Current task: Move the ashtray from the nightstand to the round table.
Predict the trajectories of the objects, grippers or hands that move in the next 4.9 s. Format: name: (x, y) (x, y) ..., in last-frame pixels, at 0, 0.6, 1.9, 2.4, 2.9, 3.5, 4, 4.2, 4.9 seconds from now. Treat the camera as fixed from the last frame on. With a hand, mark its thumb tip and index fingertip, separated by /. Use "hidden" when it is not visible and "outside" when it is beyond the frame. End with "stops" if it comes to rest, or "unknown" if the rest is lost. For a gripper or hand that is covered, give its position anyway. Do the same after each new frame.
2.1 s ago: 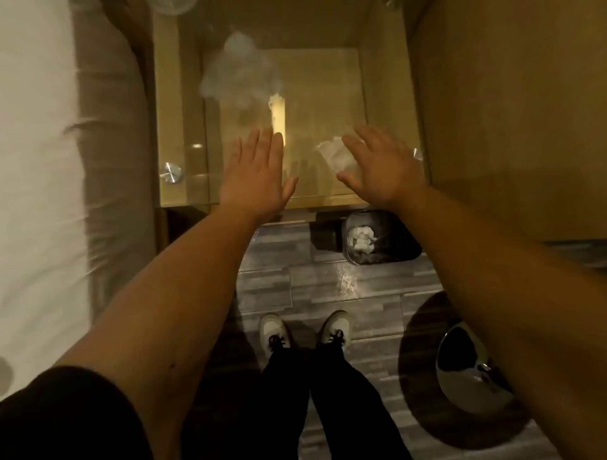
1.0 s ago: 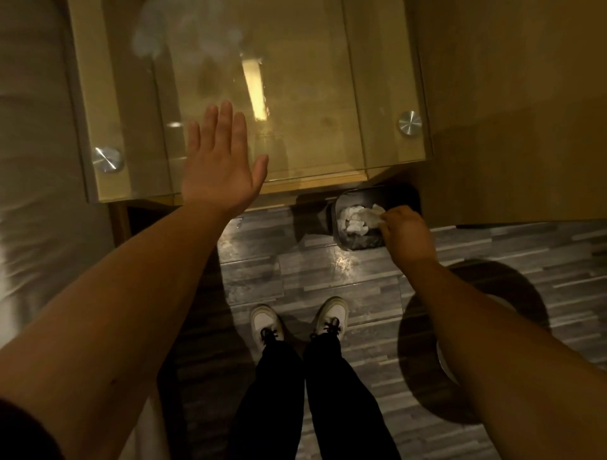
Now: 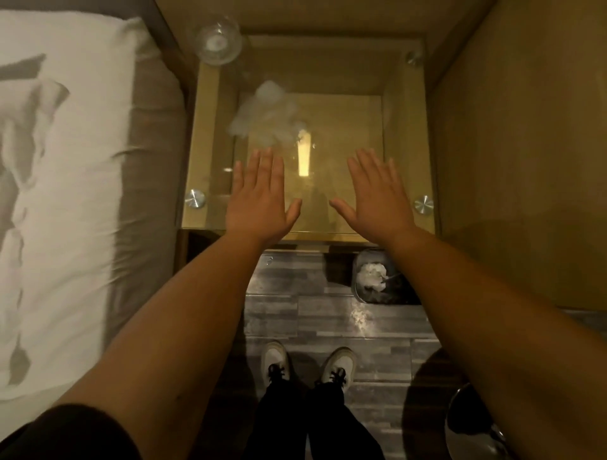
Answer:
clear glass ashtray: (218, 41) (218, 41) (224, 42) (296, 19) (598, 64) outside outside outside outside
left hand: (299, 196)/(274, 154) (243, 134)/(206, 93) (221, 55)/(200, 24) (286, 48)/outside outside/(580, 11) outside outside outside outside
right hand: (332, 196)/(352, 157) (265, 130)/(288, 79) (217, 60)/(245, 21) (277, 42)/outside (563, 106)/outside outside outside outside outside

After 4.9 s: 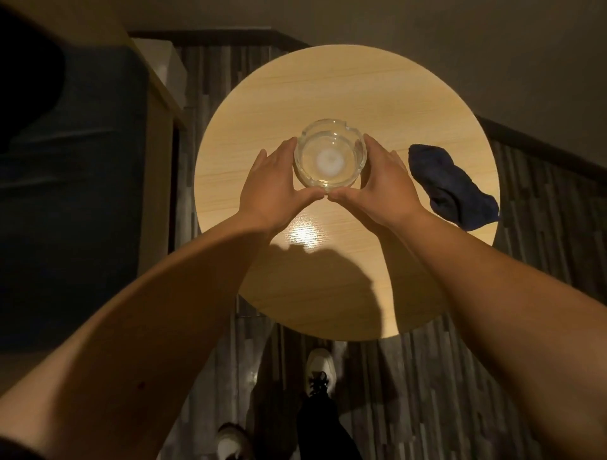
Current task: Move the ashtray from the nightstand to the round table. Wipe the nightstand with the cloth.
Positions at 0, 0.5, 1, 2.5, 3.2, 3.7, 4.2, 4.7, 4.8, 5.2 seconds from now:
dark blue cloth: (452, 188) (452, 188) (452, 188) (6, 245) outside outside outside outside outside outside
left hand: (328, 187)/(301, 138) (324, 188)/(298, 137) (368, 193)/(355, 135) (12, 271)/outside outside outside outside outside outside outside
right hand: (327, 191)/(354, 139) (328, 192)/(359, 138) (423, 200)/(442, 167) (105, 241)/(129, 176) outside outside outside outside outside outside

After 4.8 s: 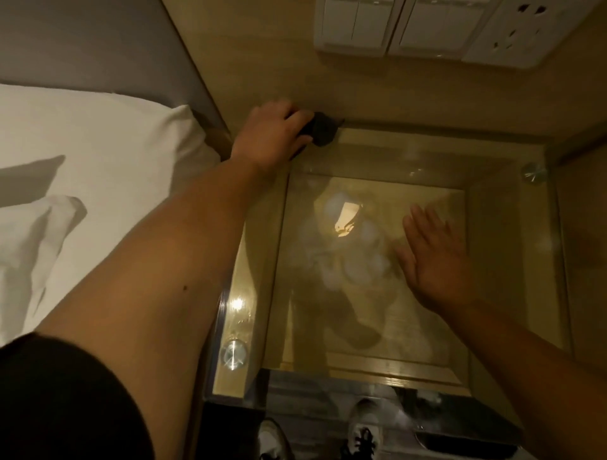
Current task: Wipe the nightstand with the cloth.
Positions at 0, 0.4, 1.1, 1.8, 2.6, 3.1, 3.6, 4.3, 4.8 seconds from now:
dark blue cloth: (313, 129) (301, 142) (279, 403) (365, 134) (356, 411) (394, 334) (409, 136) (395, 394) (459, 264)
left hand: (305, 136)/(305, 111) (305, 155)/(310, 132) (277, 417)/(291, 391) (358, 144)/(366, 110) (346, 430)/(371, 407) (360, 338)/(376, 309) (413, 157)/(420, 127) (386, 424)/(418, 404) (432, 277)/(438, 247)
right hand: (398, 243)/(406, 220) (398, 247)/(407, 219) (394, 248)/(408, 214) (431, 240)/(441, 213) (430, 241)/(441, 211) (464, 255)/(476, 226) (464, 258)/(473, 228) (478, 257)/(479, 228) (507, 275)/(513, 244)

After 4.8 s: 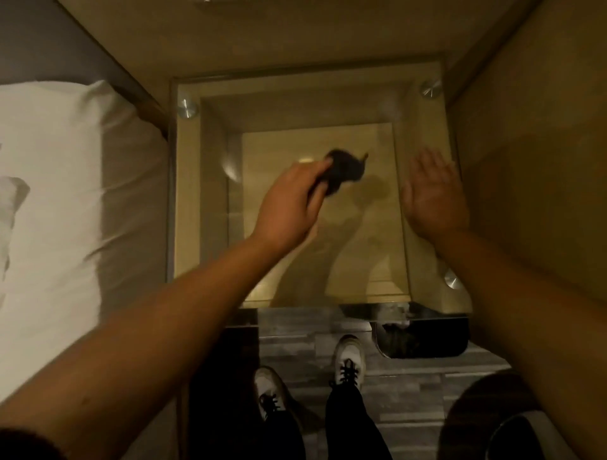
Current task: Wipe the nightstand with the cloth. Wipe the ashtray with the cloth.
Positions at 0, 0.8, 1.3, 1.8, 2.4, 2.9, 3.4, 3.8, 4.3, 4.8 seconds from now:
dark blue cloth: (339, 170) (360, 212) (361, 312) (410, 58) (411, 252) (363, 323) (397, 347) outside outside outside
left hand: (322, 187)/(325, 161) (367, 237)/(375, 211) (343, 324)/(351, 301) (409, 70)/(414, 41) (415, 284)/(435, 258) (370, 347)/(399, 336) (384, 371)/(427, 355) outside outside outside
right hand: (406, 182)/(415, 156) (415, 178)/(419, 154) (416, 212)/(422, 185) (415, 212)/(421, 187) (503, 197)/(504, 178) (458, 301)/(456, 280) (481, 404)/(505, 366) outside outside outside

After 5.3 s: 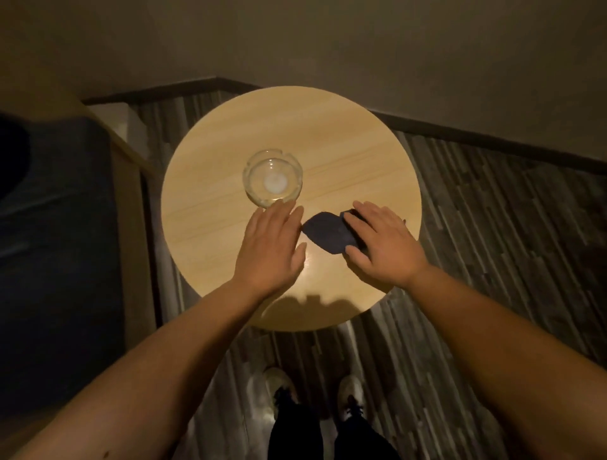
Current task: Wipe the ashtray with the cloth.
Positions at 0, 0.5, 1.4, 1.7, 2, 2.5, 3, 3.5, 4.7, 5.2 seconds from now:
dark blue cloth: (343, 231) (334, 229) (273, 175) (264, 189) (269, 175) (275, 187) (271, 196) (268, 195) (262, 174) (304, 160)
left hand: (302, 244)/(296, 208) (265, 198)/(233, 169) (265, 197)/(244, 163) (264, 197)/(245, 165) (264, 197)/(247, 169) (266, 200)/(248, 168) stops
right hand: (349, 247)/(348, 215) (339, 245)/(331, 226) (277, 180)/(268, 165) (272, 187)/(279, 185) (275, 175)/(269, 170) (278, 186)/(278, 179) (271, 194)/(275, 189) (272, 193)/(272, 192) (270, 176)/(266, 170) (276, 142)/(271, 151)

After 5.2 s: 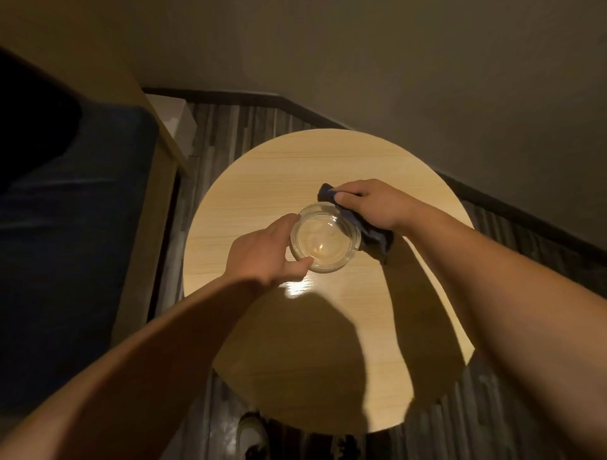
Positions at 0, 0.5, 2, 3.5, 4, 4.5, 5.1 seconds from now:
clear glass ashtray: (324, 237) (324, 244) (326, 249) (339, 245) (341, 243) (342, 241) (341, 237)
dark blue cloth: (361, 221) (356, 273) (365, 277) (381, 238) (359, 287) (392, 243) (341, 299)
left hand: (311, 258)/(297, 214) (310, 265)/(299, 217) (299, 238)/(284, 241) (312, 219)/(306, 215) (308, 225)/(307, 224) (318, 216)/(312, 210) (303, 223)/(304, 217)
right hand: (336, 194)/(326, 200) (365, 240)/(355, 252) (359, 240)/(349, 238) (355, 213)/(343, 213) (376, 254)/(368, 252) (369, 217)/(358, 216) (361, 268)/(357, 278)

